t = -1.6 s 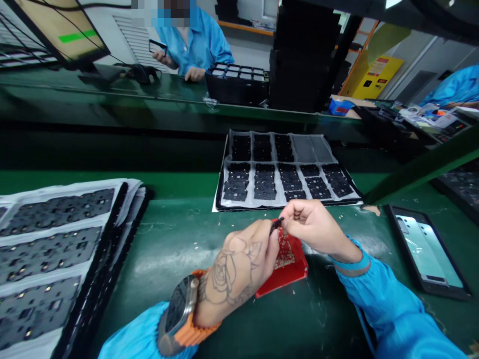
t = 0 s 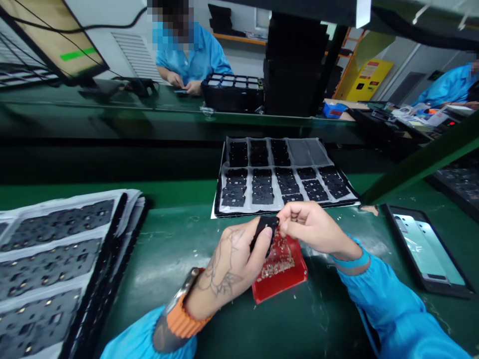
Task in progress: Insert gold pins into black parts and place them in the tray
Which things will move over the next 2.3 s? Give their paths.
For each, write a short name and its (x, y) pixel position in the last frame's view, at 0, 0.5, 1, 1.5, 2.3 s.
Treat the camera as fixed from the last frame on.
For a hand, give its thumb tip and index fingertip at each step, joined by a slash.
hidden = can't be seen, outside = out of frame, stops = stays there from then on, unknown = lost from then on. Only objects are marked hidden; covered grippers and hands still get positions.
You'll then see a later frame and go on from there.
flat black plastic part: (265, 231) (265, 231) (297, 187) (327, 159) (252, 175)
right hand: (282, 228)/(282, 231) (275, 226)/(279, 226) (305, 182)/(302, 182) (328, 159)/(329, 160) (260, 171)/(258, 170)

